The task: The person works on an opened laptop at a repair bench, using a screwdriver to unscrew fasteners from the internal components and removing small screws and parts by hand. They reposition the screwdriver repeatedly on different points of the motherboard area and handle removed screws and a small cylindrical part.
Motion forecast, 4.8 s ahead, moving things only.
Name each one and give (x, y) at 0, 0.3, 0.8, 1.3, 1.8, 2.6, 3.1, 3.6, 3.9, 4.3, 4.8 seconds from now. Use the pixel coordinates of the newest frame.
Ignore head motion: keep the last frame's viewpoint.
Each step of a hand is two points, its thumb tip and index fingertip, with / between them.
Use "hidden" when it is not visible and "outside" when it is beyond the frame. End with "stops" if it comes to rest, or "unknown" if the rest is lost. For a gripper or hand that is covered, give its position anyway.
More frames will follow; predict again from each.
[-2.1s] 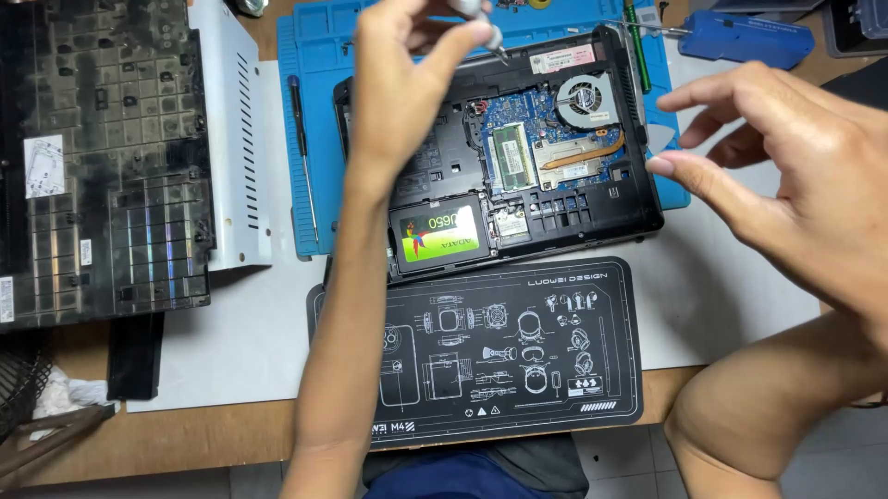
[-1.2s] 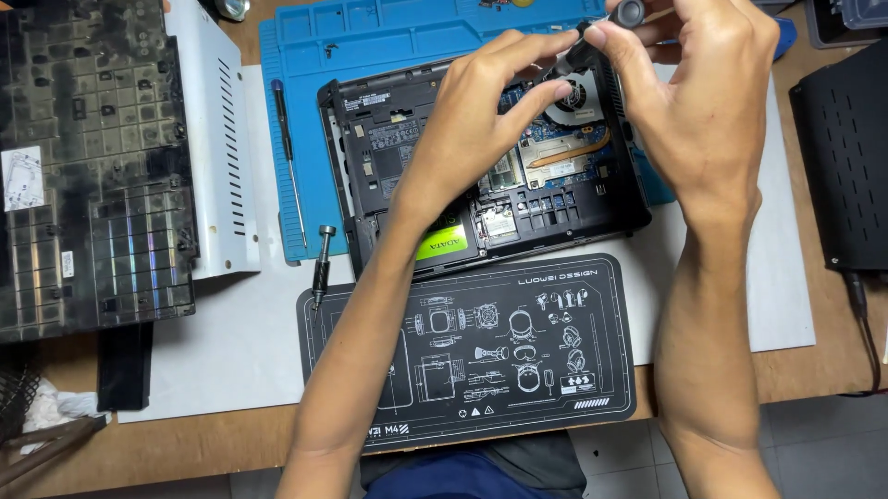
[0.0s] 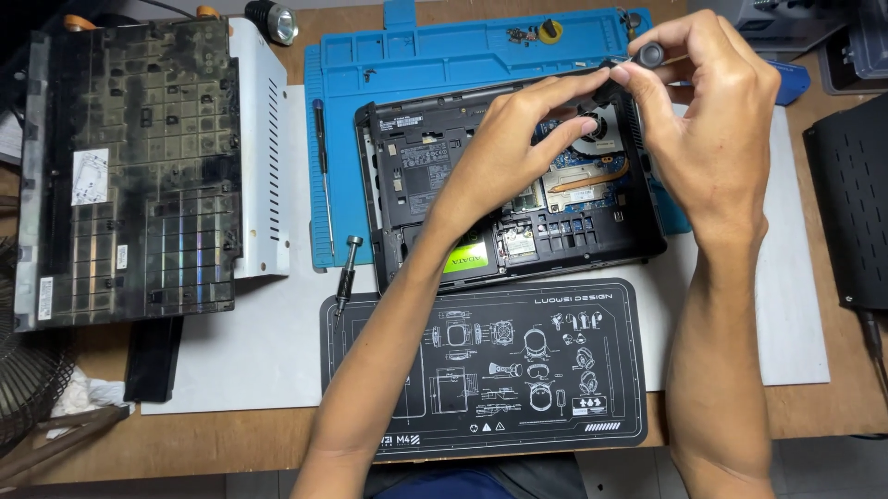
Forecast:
white and dark grey precision screwdriver: (619, 79) (620, 80) (615, 87) (606, 65) (612, 64) (608, 57) (609, 58) (602, 57) (604, 55) (610, 54) (614, 52)
left hand: (596, 123)/(607, 68) (595, 121)/(608, 74) (591, 119)/(606, 83) (567, 104)/(585, 67) (518, 77)/(536, 40) (512, 75)/(527, 41) (509, 75)/(524, 40) (505, 76)/(521, 37) (509, 76)/(523, 38) (510, 77)/(523, 39) (526, 86)/(541, 49)
right hand: (621, 60)/(639, 58) (621, 66)/(633, 61) (621, 70)/(625, 67) (605, 49)/(641, 30) (604, 39)/(656, 29) (615, 51)/outside (585, 52)/(652, 31) (603, 48)/(639, 18) (604, 48)/(642, 23) (606, 51)/(651, 15) (610, 47)/outside

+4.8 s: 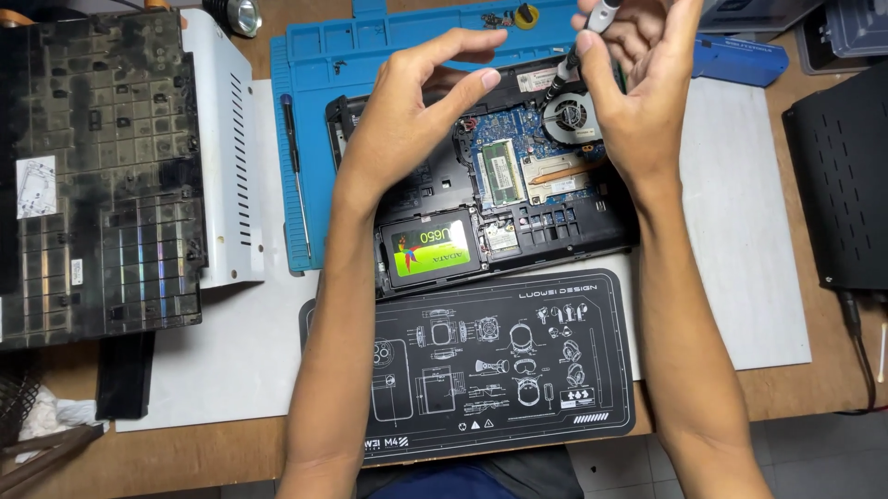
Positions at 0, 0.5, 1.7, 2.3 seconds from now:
white and dark grey precision screwdriver: (587, 36) (587, 39) (594, 35) (342, 273)
left hand: (497, 74)/(511, 35) (508, 91)/(521, 51) (515, 104)/(528, 84) (354, 43)/outside
right hand: (584, 30)/outside (594, 34)/outside (628, 4)/outside (361, 293)/(347, 263)

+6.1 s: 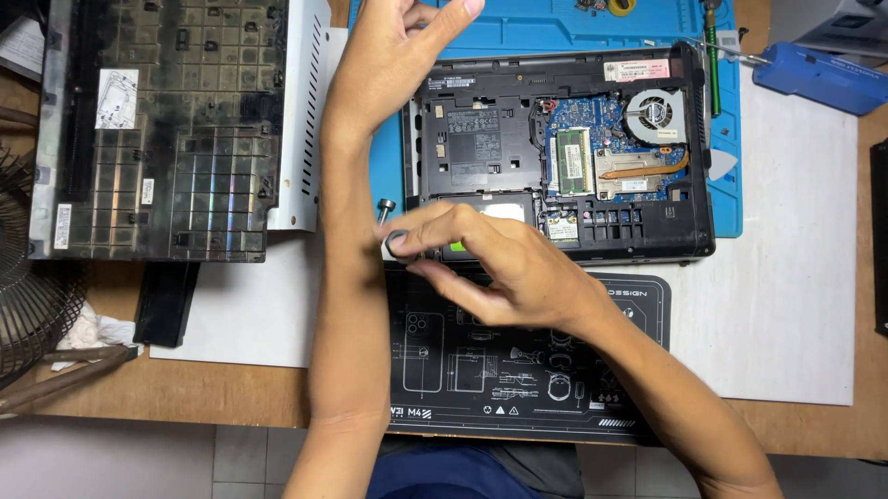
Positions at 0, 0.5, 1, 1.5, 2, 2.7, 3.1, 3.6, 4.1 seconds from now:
white and dark grey precision screwdriver: (400, 245) (421, 250) (401, 241) (400, 259) (446, 268) (719, 174) (723, 172) (712, 173) (710, 188)
right hand: (417, 276)/(409, 249) (409, 286)/(427, 247) (418, 273)/(408, 249) (415, 278)/(407, 270) (462, 284)/(440, 264) (703, 189)/(738, 161) (704, 186)/(743, 159) (694, 193)/(729, 162) (684, 219)/(730, 180)

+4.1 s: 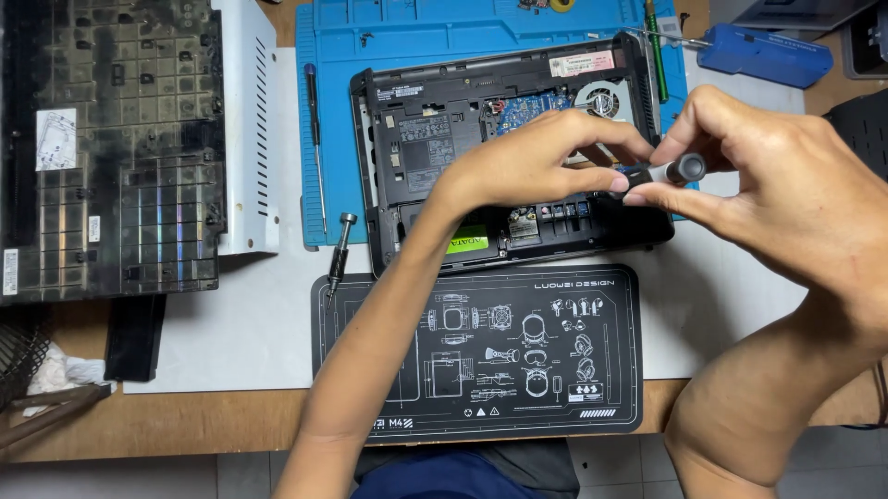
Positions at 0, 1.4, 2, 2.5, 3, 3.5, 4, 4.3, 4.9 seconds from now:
white and dark grey precision screwdriver: (655, 173) (667, 163) (664, 157) (656, 161) (670, 167) (659, 161) (660, 154) (665, 160) (669, 158)
left hand: (629, 187)/(656, 169) (619, 187)/(621, 189) (645, 198)/(629, 159) (653, 210)/(638, 181) (641, 205)/(628, 190) (635, 206)/(626, 181) (630, 195)/(622, 182) (634, 198)/(636, 183) (626, 190)/(631, 179)
right hand: (635, 206)/(674, 164) (634, 185)/(691, 152) (629, 180)/(669, 149) (636, 180)/(663, 151) (648, 172)/(656, 149) (655, 180)/(657, 148) (653, 177)/(655, 141) (654, 173)/(663, 151) (658, 173)/(663, 140)

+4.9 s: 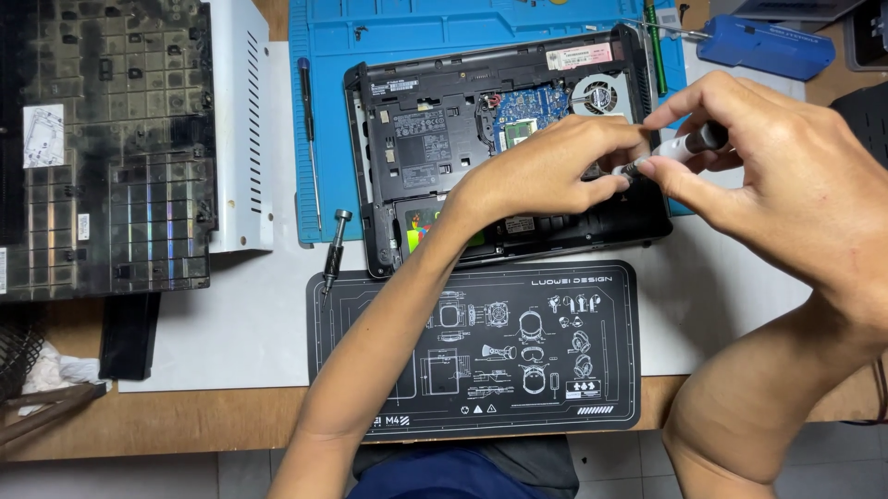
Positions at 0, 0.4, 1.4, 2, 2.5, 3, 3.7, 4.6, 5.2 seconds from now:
white and dark grey precision screwdriver: (666, 151) (668, 152) (660, 149) (659, 146) (661, 144) (660, 141) (674, 101) (679, 94) (683, 94)
left hand: (623, 184)/(628, 173) (628, 189)/(632, 173) (630, 190)/(628, 165) (626, 193)/(616, 168) (624, 197)/(611, 168) (619, 192)/(612, 165) (614, 177)/(602, 163) (596, 160)/(597, 162) (590, 156)/(576, 156)
right hand: (655, 166)/(660, 132) (644, 169)/(663, 135) (642, 166)/(657, 136) (657, 162)/(665, 138) (658, 160)/(663, 131) (671, 154)/(662, 122) (674, 106)/(706, 42) (680, 98)/(720, 37) (685, 97)/(725, 40)

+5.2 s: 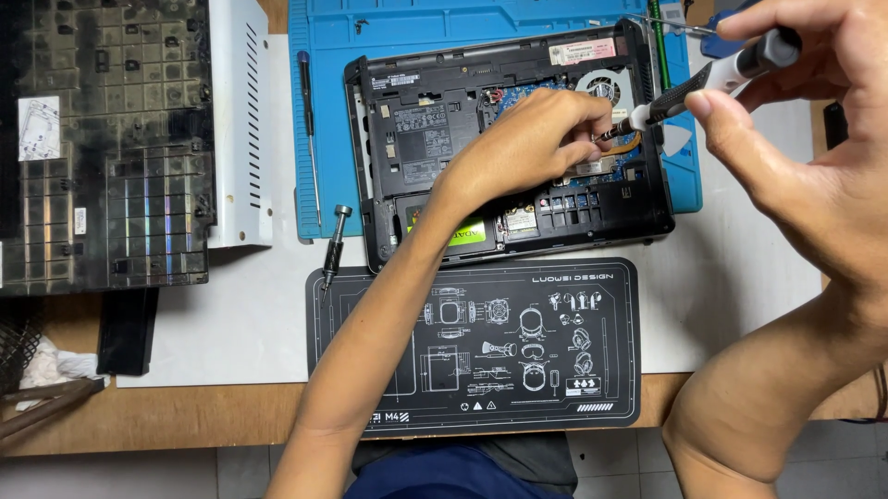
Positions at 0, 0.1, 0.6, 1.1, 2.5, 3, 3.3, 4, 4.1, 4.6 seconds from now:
white and dark grey precision screwdriver: (694, 89) (694, 88) (689, 89) (687, 90) (683, 92) (674, 99) (669, 115) (682, 167) (687, 152) (706, 138)
left hand: (597, 152)/(583, 152) (598, 153)/(582, 151) (602, 152)/(581, 152) (602, 150)/(581, 153) (614, 152)/(604, 156) (615, 152)/(604, 153) (616, 156)/(605, 152) (610, 150)/(607, 149) (615, 149)/(608, 149) (641, 146)/(632, 149)
right hand: (696, 92)/(739, 34) (694, 92)/(738, 33) (691, 93)/(735, 34) (687, 94)/(729, 37) (678, 94)/(719, 37) (678, 99)/(699, 51) (671, 99)/(693, 56) (653, 118)/(681, 73) (650, 119)/(679, 77) (654, 130)/(685, 94)

